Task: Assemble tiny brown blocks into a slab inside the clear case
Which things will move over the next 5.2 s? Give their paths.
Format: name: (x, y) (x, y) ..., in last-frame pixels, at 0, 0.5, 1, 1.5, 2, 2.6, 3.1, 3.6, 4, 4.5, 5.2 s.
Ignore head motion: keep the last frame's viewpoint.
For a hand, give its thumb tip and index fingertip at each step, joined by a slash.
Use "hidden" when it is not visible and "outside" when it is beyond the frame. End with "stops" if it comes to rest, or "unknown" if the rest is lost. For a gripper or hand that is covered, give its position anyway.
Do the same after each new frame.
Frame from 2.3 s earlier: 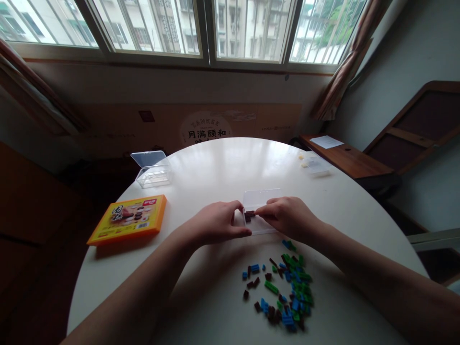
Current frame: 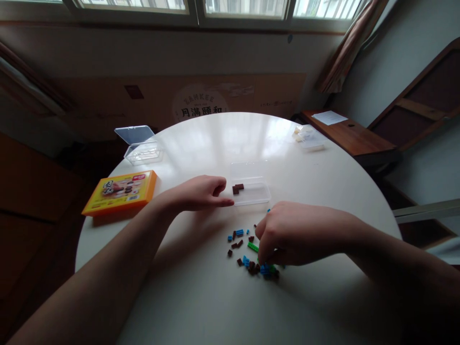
thin brown block: (255, 226) (255, 226) (255, 226) (255, 226) (256, 229) (255, 224) (253, 219) (252, 220) (252, 220) (254, 190) (249, 193)
left hand: (234, 204)/(216, 197) (226, 218)/(209, 211) (233, 252)/(213, 246) (220, 241)/(208, 237) (234, 254)/(210, 247) (233, 232)/(212, 236) (233, 233)/(212, 235) (234, 234)/(213, 234) (236, 235)/(212, 235) (225, 230)/(211, 233) (216, 213)/(217, 215)
right hand: (272, 258)/(267, 271) (266, 265)/(265, 277) (274, 242)/(269, 251) (282, 227)/(279, 238) (267, 225)/(270, 234) (268, 226)/(276, 234) (262, 218)/(266, 225) (260, 219)/(262, 226) (258, 217)/(265, 223) (260, 190)/(257, 194) (252, 191)/(251, 194)

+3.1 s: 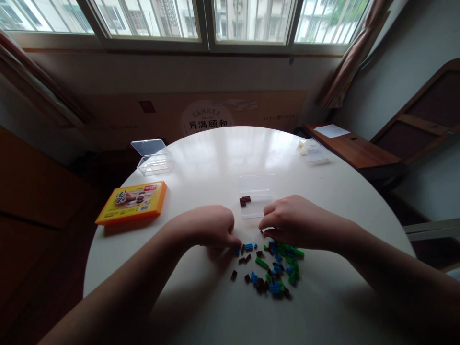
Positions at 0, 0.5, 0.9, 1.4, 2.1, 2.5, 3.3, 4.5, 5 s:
thin brown block: (262, 233) (261, 234) (261, 233) (263, 203) (257, 206) stops
left hand: (242, 246)/(221, 248) (243, 248)/(221, 247) (245, 249)/(220, 248) (233, 242)/(220, 245) (225, 225)/(226, 227) (226, 224)/(223, 225) (234, 222)/(234, 228) (248, 256)/(249, 257) (248, 255)/(244, 263)
right hand: (271, 232)/(275, 239) (269, 233)/(271, 240) (266, 230)/(274, 237) (268, 203)/(265, 207) (260, 204)/(259, 206) (270, 227)/(267, 230) (277, 206)/(264, 211) (272, 200)/(259, 202) (273, 203)/(259, 205)

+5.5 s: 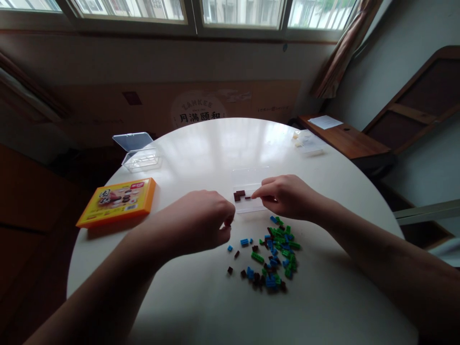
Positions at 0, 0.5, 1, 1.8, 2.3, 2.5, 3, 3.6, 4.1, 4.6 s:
thin brown block: (248, 198) (242, 195) (238, 195) (240, 196) hidden hidden hidden hidden hidden hidden
left hand: (225, 228)/(225, 233) (216, 215)/(215, 221) (217, 214)/(215, 220) (217, 211)/(215, 218) (239, 199)/(241, 202) (244, 201)/(242, 206) (227, 185)/(221, 192) (230, 206)/(217, 212) (231, 213)/(219, 216) (233, 216)/(222, 218)
right hand: (265, 198)/(251, 201) (257, 198)/(248, 203) (255, 198)/(243, 200) (259, 193)/(246, 195) (265, 188)/(251, 188) (264, 189)/(252, 191) (260, 200)/(245, 205) (255, 202)/(240, 203) stops

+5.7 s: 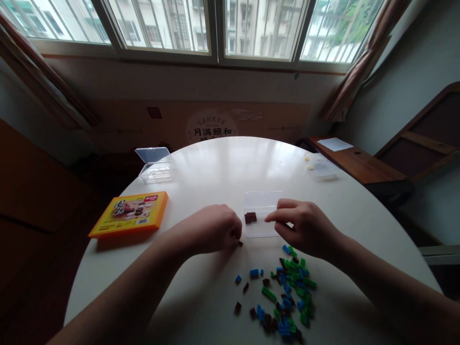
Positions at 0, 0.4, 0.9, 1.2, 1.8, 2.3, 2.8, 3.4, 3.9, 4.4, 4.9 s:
thin brown block: (240, 243) (247, 223) (257, 217) (262, 217) (259, 222) (259, 224) (255, 222) (254, 222) hidden hidden hidden
left hand: (235, 241)/(238, 245) (243, 220)/(244, 227) (254, 216)/(254, 219) (260, 219)/(260, 221) (257, 238)/(243, 227) (256, 238)/(242, 230) stops
right hand: (278, 222)/(266, 224) (277, 219)/(264, 221) (274, 220)/(263, 218) (269, 219)/(263, 220) (265, 222)/(262, 225) (273, 223)/(260, 225) (271, 224)/(255, 225) (272, 224)/(257, 226) (269, 225)/(255, 228) (269, 226)/(255, 229) (275, 220)/(262, 223)

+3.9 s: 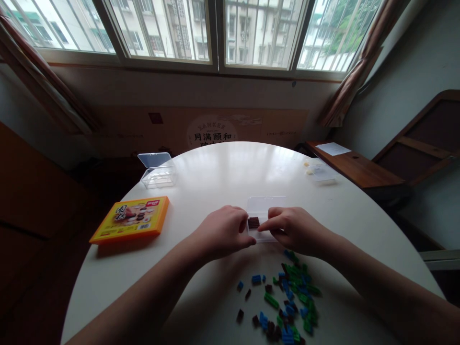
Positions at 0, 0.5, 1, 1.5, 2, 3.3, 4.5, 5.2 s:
left hand: (255, 243)/(242, 236) (257, 243)/(242, 236) (256, 245)/(241, 235) (246, 268)/(228, 260) (247, 273)/(228, 263) (244, 296)/(232, 273) (232, 247)/(237, 249) (233, 241)/(239, 245)
right hand: (271, 230)/(257, 233) (270, 231)/(257, 234) (277, 225)/(263, 228) (289, 258)/(276, 268) (293, 264)/(290, 272) (286, 255)/(281, 262) (278, 263)/(280, 273) (277, 265)/(279, 274)

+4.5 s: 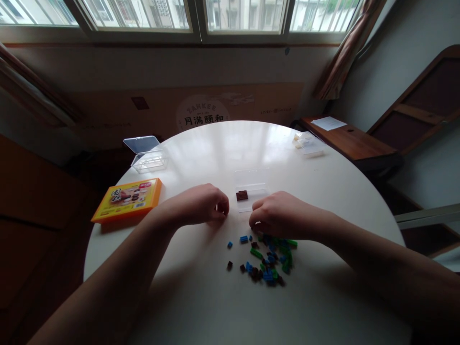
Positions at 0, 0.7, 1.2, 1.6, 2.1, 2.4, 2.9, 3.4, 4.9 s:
thin brown block: hidden hidden (256, 195) (256, 196) (255, 197) (251, 193) (250, 194) (247, 192) (245, 194)
left hand: (220, 217)/(226, 219) (221, 212)/(227, 215) (233, 207)/(221, 208) (236, 206)/(222, 206) (242, 207)/(223, 206) (241, 207)/(224, 205) (241, 207)/(232, 200) stops
right hand: (260, 226)/(262, 233) (260, 227)/(261, 234) (261, 195)/(255, 198) (261, 192)/(252, 194) (257, 194)/(256, 197) (255, 193)/(251, 195) (255, 195)/(249, 197) stops

